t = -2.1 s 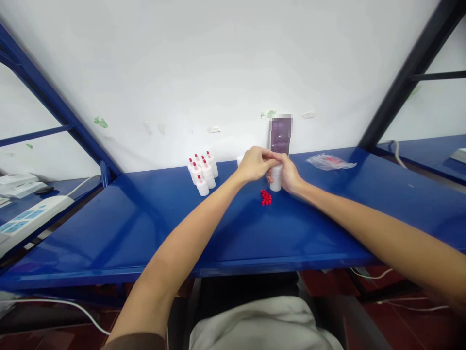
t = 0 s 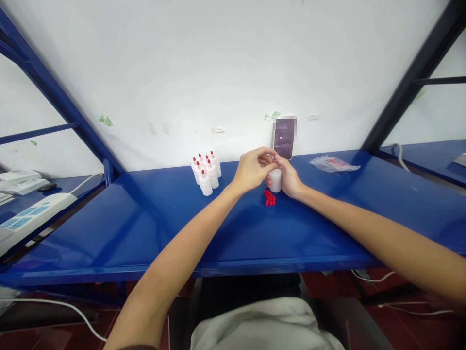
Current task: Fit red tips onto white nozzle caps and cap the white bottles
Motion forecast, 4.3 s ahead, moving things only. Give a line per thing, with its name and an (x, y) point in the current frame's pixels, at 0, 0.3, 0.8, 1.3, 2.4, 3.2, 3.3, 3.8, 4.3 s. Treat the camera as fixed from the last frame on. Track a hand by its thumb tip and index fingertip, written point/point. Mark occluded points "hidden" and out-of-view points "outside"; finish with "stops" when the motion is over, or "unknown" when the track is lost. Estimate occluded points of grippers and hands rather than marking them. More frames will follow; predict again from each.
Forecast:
white nozzle cap with red tip: (275, 170) (276, 173) (274, 174) (206, 163) (204, 173) (204, 177) (204, 177) (199, 176) (198, 176)
left hand: (276, 164)/(278, 156) (273, 169)/(277, 162) (271, 173)/(278, 165) (210, 154)/(208, 154) (205, 164)/(204, 165) (208, 169)/(205, 169) (207, 169)/(204, 168) (201, 167)/(201, 166) (260, 199)/(264, 195)
right hand: (274, 154)/(270, 174) (268, 160)/(273, 178) (266, 163)/(272, 182) (261, 163)/(270, 178) (264, 170)/(270, 180) (262, 172)/(270, 183) (262, 173)/(270, 183) (266, 167)/(265, 177) (264, 166)/(263, 178)

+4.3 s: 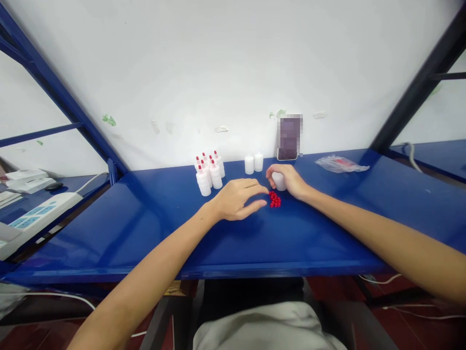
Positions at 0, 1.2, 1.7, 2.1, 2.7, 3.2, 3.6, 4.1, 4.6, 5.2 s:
left hand: (266, 201)/(269, 197) (266, 193)/(280, 190) (271, 196)/(277, 195) (271, 196)/(281, 194) (267, 193)/(271, 196) (261, 182)/(265, 184) (266, 183)/(269, 183) (265, 184)/(268, 185) (263, 187)/(273, 179) (265, 181)/(268, 180)
right hand: (269, 166)/(268, 178) (269, 163)/(272, 177) (269, 164)/(271, 176) (269, 166)/(270, 177) (268, 168)/(271, 180) (272, 175)/(276, 187) (270, 182)/(271, 188) (270, 181)/(271, 188) (263, 182)/(262, 187) (265, 178)/(260, 177)

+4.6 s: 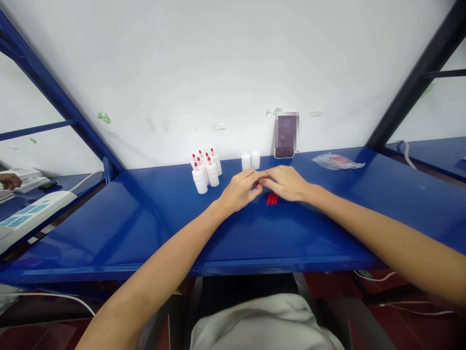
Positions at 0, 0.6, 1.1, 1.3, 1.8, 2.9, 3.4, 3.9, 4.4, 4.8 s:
stack of white nozzle caps: hidden hidden (278, 171) (279, 177) (280, 180) (275, 179) (277, 184) (274, 184) hidden hidden
white nozzle cap with red tip: (261, 179) (260, 177) (217, 190) stops
white nozzle cap with red tip: hidden hidden hidden (276, 170) (276, 174) hidden (216, 187) stops
white nozzle cap with red tip: hidden hidden hidden hidden hidden hidden (276, 182) (274, 182) (219, 179) (217, 183)
left hand: (260, 184)/(269, 176) (261, 178)/(264, 177) (229, 178)/(231, 173) (275, 166)/(279, 160) (272, 174)/(286, 166) (238, 175)/(240, 169) (270, 175)/(281, 169) (267, 172)/(276, 168) (223, 171)/(221, 173) (220, 174)/(218, 175)
right hand: (259, 179)/(259, 185) (260, 175)/(257, 174) (257, 175)/(266, 171) (274, 165)/(271, 174) (272, 171)/(267, 176) (268, 163)/(267, 178) (267, 173)/(264, 165) (266, 171)/(261, 163) (267, 125)/(272, 120) (257, 142)/(255, 132)

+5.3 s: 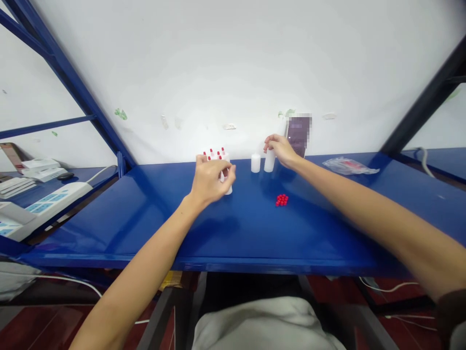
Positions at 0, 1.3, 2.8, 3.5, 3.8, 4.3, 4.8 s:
stack of white nozzle caps: (269, 161) (294, 179) (283, 180) (291, 173) (291, 176) (291, 181) (291, 183)
white nozzle cap with red tip: hidden hidden (277, 174) (225, 177) stops
left hand: (233, 168)/(231, 175) (280, 204)/(277, 201) (274, 172)/(275, 170) (225, 171)/(223, 171) (259, 169)/(261, 167) (279, 169)/(287, 167) (278, 177)/(290, 170)
right hand: (269, 148)/(267, 143) (282, 170)/(280, 176) (275, 166)/(275, 184) (267, 175)/(281, 177) (274, 170)/(280, 180) (278, 165)/(279, 184) (276, 171)/(275, 181)

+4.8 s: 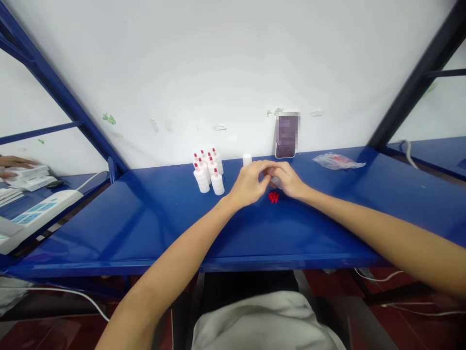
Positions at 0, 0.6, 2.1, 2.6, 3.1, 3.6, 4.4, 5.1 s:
white nozzle cap with red tip: (273, 177) (217, 161) (213, 172) stops
left hand: (268, 175)/(279, 168) (221, 150)/(221, 152) (213, 165)/(212, 165) (267, 195)/(274, 188) (272, 204)/(279, 204) (262, 200)/(267, 203) (260, 200)/(264, 201) (261, 181)/(259, 175)
right hand: (266, 170)/(266, 180) (272, 159)/(269, 172) (275, 157)/(271, 169) (265, 171)/(266, 168) (264, 173)/(264, 172) (268, 169)/(273, 178) (268, 168)/(272, 183) (266, 175)/(273, 188)

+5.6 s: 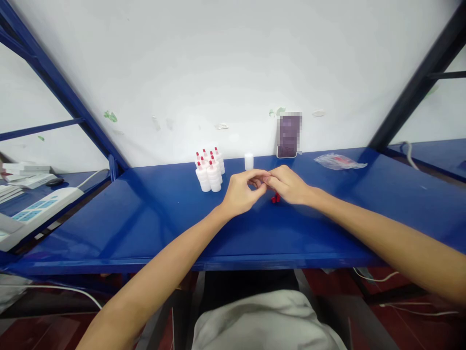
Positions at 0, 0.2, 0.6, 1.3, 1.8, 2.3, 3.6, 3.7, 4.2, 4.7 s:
stack of white nozzle caps: (272, 183) (271, 184) (270, 184) (240, 201) (240, 202) (243, 206) (242, 199) stops
white nozzle cap with red tip: (265, 181) (243, 189) (211, 200) hidden hidden hidden (205, 198) stops
white nozzle cap with red tip: hidden hidden hidden (235, 193) (235, 195) hidden (204, 184) (203, 187) (209, 188) (204, 191)
left hand: (263, 185)/(270, 178) (267, 183)/(268, 178) (210, 196)/(212, 196) (234, 191)/(233, 180) (236, 193)/(235, 184) (235, 197)/(241, 185) (207, 178)/(207, 178) (202, 180)/(204, 181) (209, 182)/(210, 181) (207, 183)/(208, 182)
right hand: (262, 178)/(274, 189) (258, 178)/(261, 183) (260, 169)/(256, 176) (232, 177)/(230, 194) (230, 185)/(228, 191) (231, 194)/(230, 193) (232, 181)/(226, 180) (232, 183)/(226, 181) (230, 189)/(227, 194) (230, 183)/(226, 193)

